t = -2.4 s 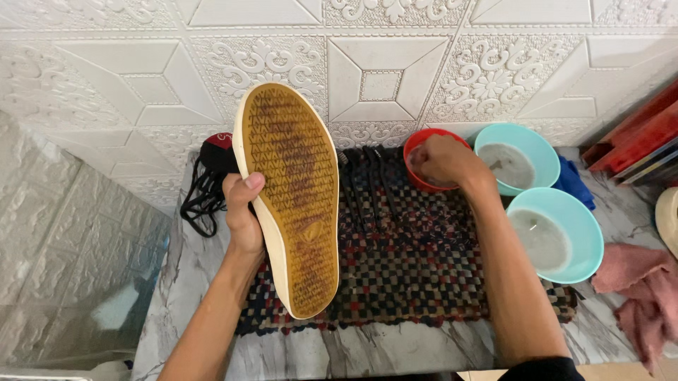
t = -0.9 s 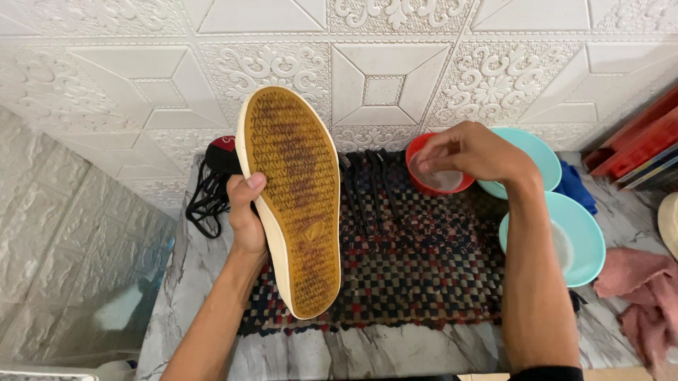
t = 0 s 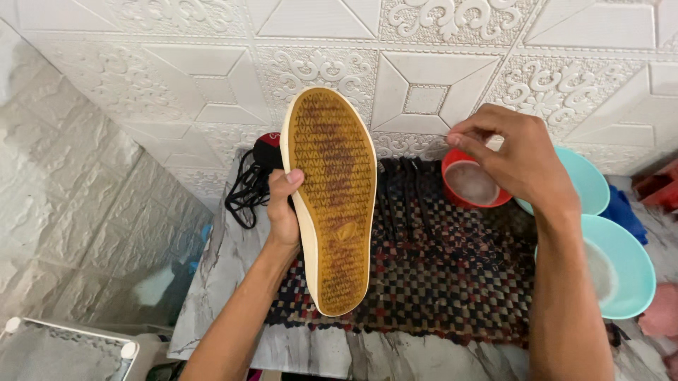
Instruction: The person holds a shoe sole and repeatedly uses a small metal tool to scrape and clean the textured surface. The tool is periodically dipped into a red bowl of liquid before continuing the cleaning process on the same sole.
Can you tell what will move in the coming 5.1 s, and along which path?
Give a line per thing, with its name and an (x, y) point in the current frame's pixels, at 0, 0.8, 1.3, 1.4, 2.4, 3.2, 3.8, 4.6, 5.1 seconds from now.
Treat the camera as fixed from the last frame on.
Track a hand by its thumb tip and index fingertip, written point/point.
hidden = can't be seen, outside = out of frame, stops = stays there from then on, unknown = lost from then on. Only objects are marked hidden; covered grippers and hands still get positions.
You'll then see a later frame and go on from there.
small thin metal pick: (445, 138) (411, 158) (378, 163) (377, 164) (377, 161) (363, 163) (368, 170) (369, 159) (364, 160)
left hand: (300, 181)/(306, 189) (298, 181)/(311, 184) (299, 181)/(305, 188) (301, 180)/(315, 180) (296, 180)/(310, 178) (303, 184)/(322, 179) (311, 185)/(328, 182) (299, 187)/(306, 189) (311, 188)/(333, 167)
right hand: (452, 145)/(452, 146) (427, 167)/(417, 159) (419, 171)/(377, 167) (414, 172)/(378, 171) (391, 166)/(379, 154) (401, 162)/(371, 160) (378, 172)/(366, 163) (391, 165)/(375, 155) (409, 157)/(374, 156)

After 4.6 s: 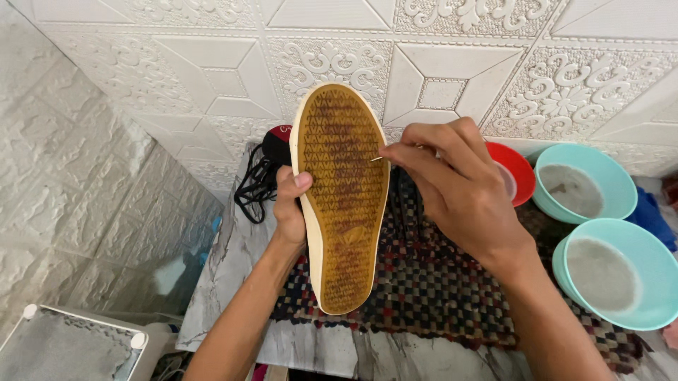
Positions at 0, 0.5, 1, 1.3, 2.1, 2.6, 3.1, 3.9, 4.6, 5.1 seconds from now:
small thin metal pick: (380, 158) (375, 158) (372, 161) (379, 166) (377, 156) (388, 155) (415, 144) (450, 129) (375, 157) (372, 156)
left hand: (307, 184)/(315, 186) (320, 186)/(343, 164) (331, 184)/(341, 186) (345, 178)/(326, 207) (313, 184)/(332, 174) (311, 184)/(323, 185) (310, 184)/(299, 199) (317, 186)/(335, 176) (328, 191)/(336, 195) (332, 190)/(341, 199)
right hand: (403, 164)/(387, 154) (423, 156)/(385, 154) (405, 161)/(382, 164) (404, 160)/(386, 166) (397, 170)/(381, 154) (400, 162)/(397, 154) (481, 151)/(473, 154) (462, 141)/(448, 123) (393, 163)/(385, 155) (404, 158)/(386, 160)

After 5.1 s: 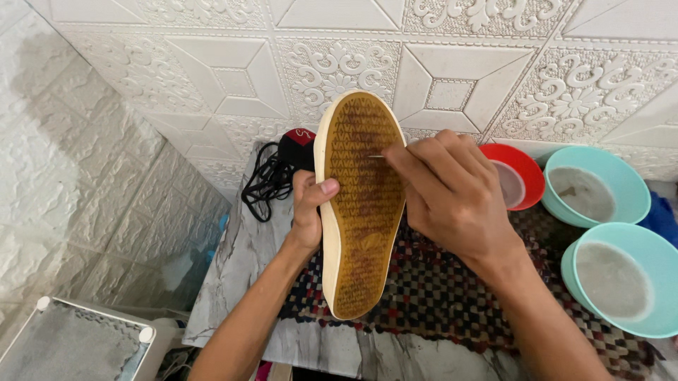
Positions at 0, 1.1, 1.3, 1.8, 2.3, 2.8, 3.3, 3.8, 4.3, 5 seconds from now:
small thin metal pick: (378, 157) (375, 159) (376, 160) (380, 163) (371, 166) (375, 157) (371, 159) (378, 165) (386, 170) hidden
left hand: (338, 189)/(347, 199) (344, 190)/(339, 207) (347, 184)/(337, 208) (351, 182)/(338, 205) (351, 175)/(346, 179) (345, 186)/(341, 186) (343, 189)/(345, 180) (347, 191)/(343, 174) (343, 179)/(328, 198) (328, 182)/(333, 193)
right hand: (411, 159)/(393, 161) (413, 163)/(386, 161) (408, 165)/(382, 165) (389, 166)/(378, 159) (380, 169)/(366, 166) (383, 158)/(373, 155) (382, 159)/(374, 163) (395, 164)/(376, 172) (393, 177)/(383, 168) (588, 182)/(586, 185)

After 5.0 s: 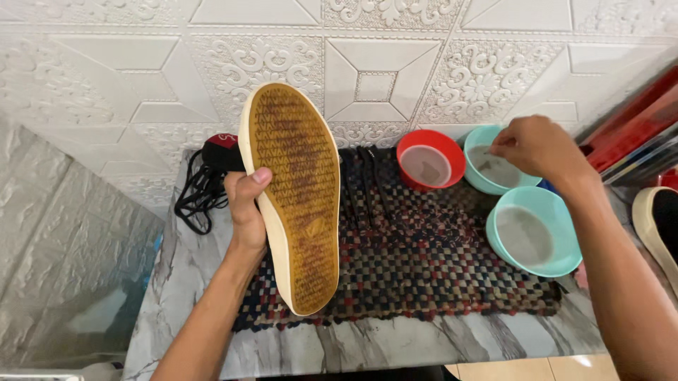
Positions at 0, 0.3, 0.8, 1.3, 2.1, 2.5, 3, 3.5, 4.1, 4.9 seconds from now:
small thin metal pick: hidden hidden hidden (421, 131) (315, 162) (333, 144) (322, 151) (325, 143) (316, 151) (318, 149)
left hand: (266, 182)/(273, 192) (276, 181)/(258, 196) (275, 180)/(254, 202) (277, 183)/(265, 188) (262, 176)/(286, 182) (264, 179)/(280, 189) (286, 181)/(262, 210) (266, 171)/(265, 189) (281, 167)/(264, 196) (293, 167)/(262, 198)
right hand: (497, 156)/(497, 159) (491, 167)/(493, 164) (440, 176)/(435, 175) (428, 139)/(422, 132) (330, 165)/(318, 154) (355, 147)/(342, 140) (347, 155)/(328, 158) (341, 146)/(331, 146) (332, 150)/(323, 152) (331, 153)/(324, 151)

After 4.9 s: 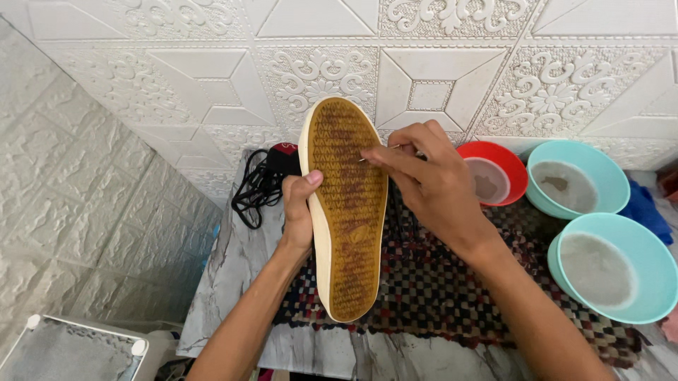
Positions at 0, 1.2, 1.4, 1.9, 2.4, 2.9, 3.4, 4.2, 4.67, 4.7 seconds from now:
sneaker with brown gum sole: (346, 205) (342, 204) (338, 202) (332, 199) (342, 204) (323, 195) (322, 199) (337, 202) (333, 197) (333, 197)
small thin metal pick: (366, 159) (363, 164) (356, 162) (385, 160) (410, 159) (432, 158) hidden hidden (397, 204) (388, 209)
left hand: (340, 176)/(309, 203) (327, 164)/(325, 160) (328, 168)/(317, 161) (329, 171)/(310, 201) (327, 173)/(307, 212) (279, 165)/(309, 151) (282, 176)/(313, 158) (301, 173)/(330, 165) (295, 169)/(322, 160) (294, 169)/(322, 159)
right hand: (378, 164)/(372, 161) (374, 171)/(361, 164) (381, 172)/(361, 172) (371, 206)/(354, 202) (390, 184)/(378, 189) (445, 161)/(436, 161) (596, 160)/(575, 163) (513, 188)/(505, 176) (414, 211)/(411, 205) (405, 216)/(402, 211)

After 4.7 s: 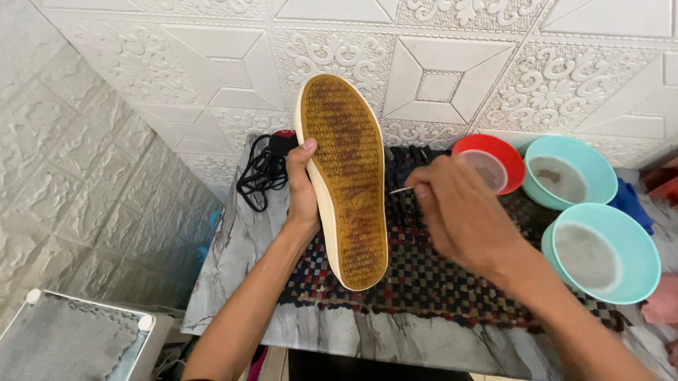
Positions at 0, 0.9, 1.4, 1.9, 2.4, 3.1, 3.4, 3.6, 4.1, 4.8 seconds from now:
sneaker with brown gum sole: (345, 179) (328, 168) (331, 169) (327, 169) (334, 169) stops
small thin metal pick: (403, 189) (359, 227) (361, 225) (352, 226) (355, 235) (558, 158) (558, 169) (540, 165) (485, 153) (368, 225)
left hand: (310, 149)/(336, 142) (288, 140)/(313, 133) (300, 122)/(301, 123) (295, 123)/(301, 125) (308, 122)/(311, 143) (292, 141)/(315, 132) (296, 142)/(317, 132) (295, 141)/(320, 130) (295, 141)/(319, 132) (305, 122)/(301, 121)
right hand: (419, 195)/(416, 192) (369, 235)/(368, 228) (372, 226)/(363, 227) (373, 225)/(354, 228) (364, 234)/(350, 230) (576, 163)/(558, 161) (583, 174)/(564, 173) (537, 165)/(514, 162) (500, 159)/(496, 153) (384, 227)/(376, 227)

